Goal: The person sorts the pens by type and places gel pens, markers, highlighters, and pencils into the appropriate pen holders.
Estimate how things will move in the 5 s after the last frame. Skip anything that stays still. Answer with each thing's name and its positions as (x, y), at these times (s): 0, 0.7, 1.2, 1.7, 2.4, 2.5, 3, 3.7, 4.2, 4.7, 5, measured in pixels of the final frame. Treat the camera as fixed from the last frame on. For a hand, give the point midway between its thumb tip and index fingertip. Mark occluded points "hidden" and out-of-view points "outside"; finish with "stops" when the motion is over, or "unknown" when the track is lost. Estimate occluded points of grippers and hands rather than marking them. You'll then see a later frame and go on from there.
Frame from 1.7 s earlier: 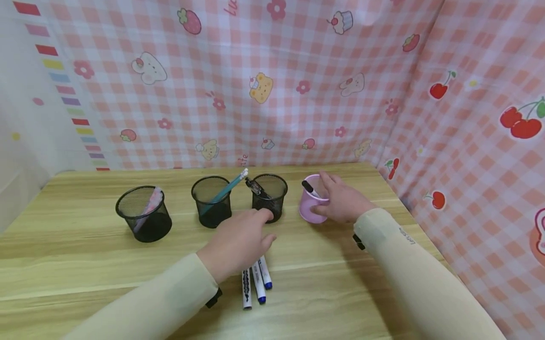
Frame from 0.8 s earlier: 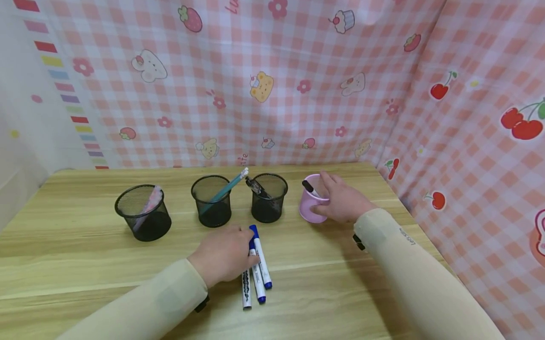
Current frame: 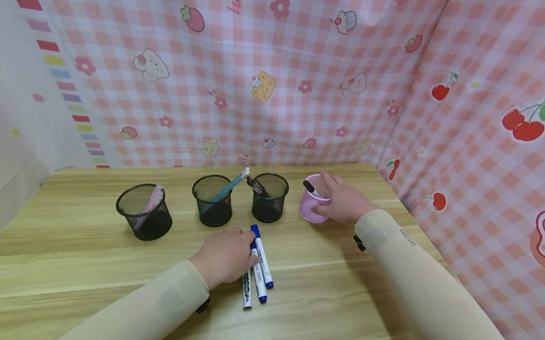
white marker with black cap: (246, 281) (245, 280) (244, 280) (242, 280) (233, 283) (232, 283) (232, 283) (234, 281) (236, 279) (237, 278) (239, 275)
left hand: (255, 245) (253, 245) (250, 244) (247, 251) (241, 252) (241, 251) (242, 245) (247, 244) (249, 240) (251, 236) (252, 231)

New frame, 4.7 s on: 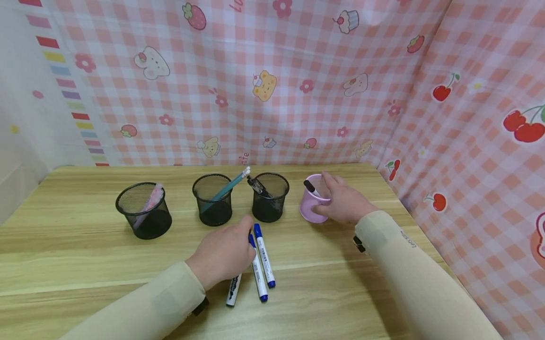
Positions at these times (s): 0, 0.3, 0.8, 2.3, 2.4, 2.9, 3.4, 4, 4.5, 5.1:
white marker with black cap: (238, 278) (239, 275) (250, 255) (290, 177) (293, 177) (302, 186) (313, 189) stops
left hand: (251, 236) (252, 230) (254, 218) (274, 170) (278, 172) (288, 178) (293, 179) (293, 187) (271, 210) (255, 249)

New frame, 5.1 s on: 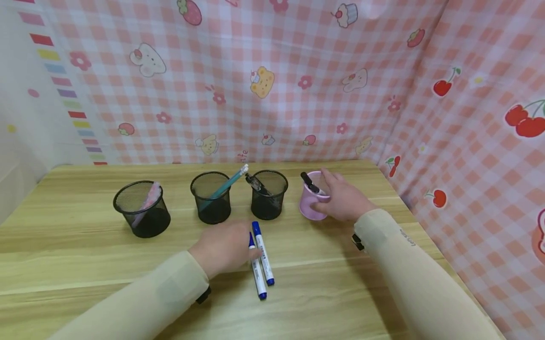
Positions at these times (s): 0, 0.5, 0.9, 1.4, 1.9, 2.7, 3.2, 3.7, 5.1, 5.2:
white marker with blue cap: (256, 266) (256, 266) (256, 265) (237, 270) (237, 272) (245, 259) (254, 236) (260, 216) (272, 170) (274, 170)
left hand: (254, 247) (252, 249) (253, 247) (248, 240) (247, 237) (253, 221) (257, 206) (257, 191) (258, 165) (260, 166)

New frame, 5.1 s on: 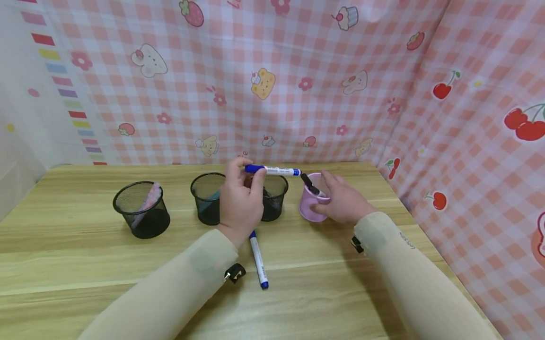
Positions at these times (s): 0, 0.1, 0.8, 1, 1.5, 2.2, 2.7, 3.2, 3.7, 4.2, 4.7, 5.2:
white marker with blue cap: (272, 171) (275, 171) (288, 178) (291, 180) (303, 185) (307, 186) (312, 188) stops
left hand: (259, 166) (260, 167) (278, 172) (283, 172) (289, 171) (296, 177) (296, 180) (297, 185) (271, 219) (251, 242) (255, 237) (255, 240)

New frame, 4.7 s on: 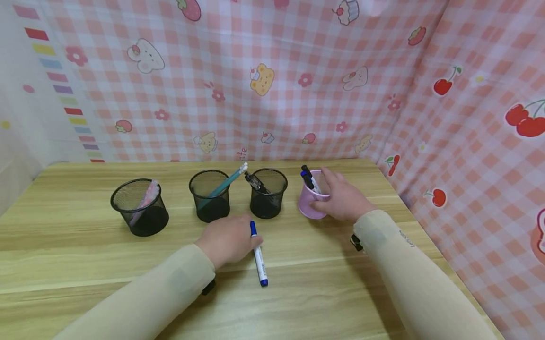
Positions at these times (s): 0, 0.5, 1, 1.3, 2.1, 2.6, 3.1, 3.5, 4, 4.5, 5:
white marker with blue cap: (258, 254) (255, 256) (247, 261) (249, 259) (250, 257) (252, 256) (254, 253) (258, 247) (259, 245) (271, 232) (278, 217)
left hand: (254, 235) (254, 238) (254, 234) (258, 229) (261, 225) (263, 220) (266, 217) (268, 212) (271, 209) (275, 205) (272, 199)

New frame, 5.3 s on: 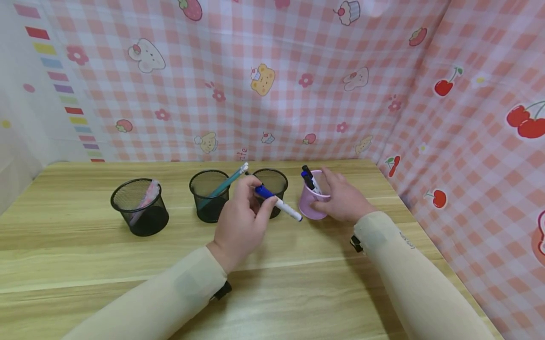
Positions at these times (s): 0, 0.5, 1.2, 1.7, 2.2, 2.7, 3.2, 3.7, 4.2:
white marker with blue cap: (279, 203) (281, 185) (292, 175) (300, 179) (312, 187) (317, 190) (318, 188) (314, 186) hidden
left hand: (268, 190) (265, 177) (279, 167) (287, 168) (294, 172) (307, 184) (311, 191) (306, 188) unknown

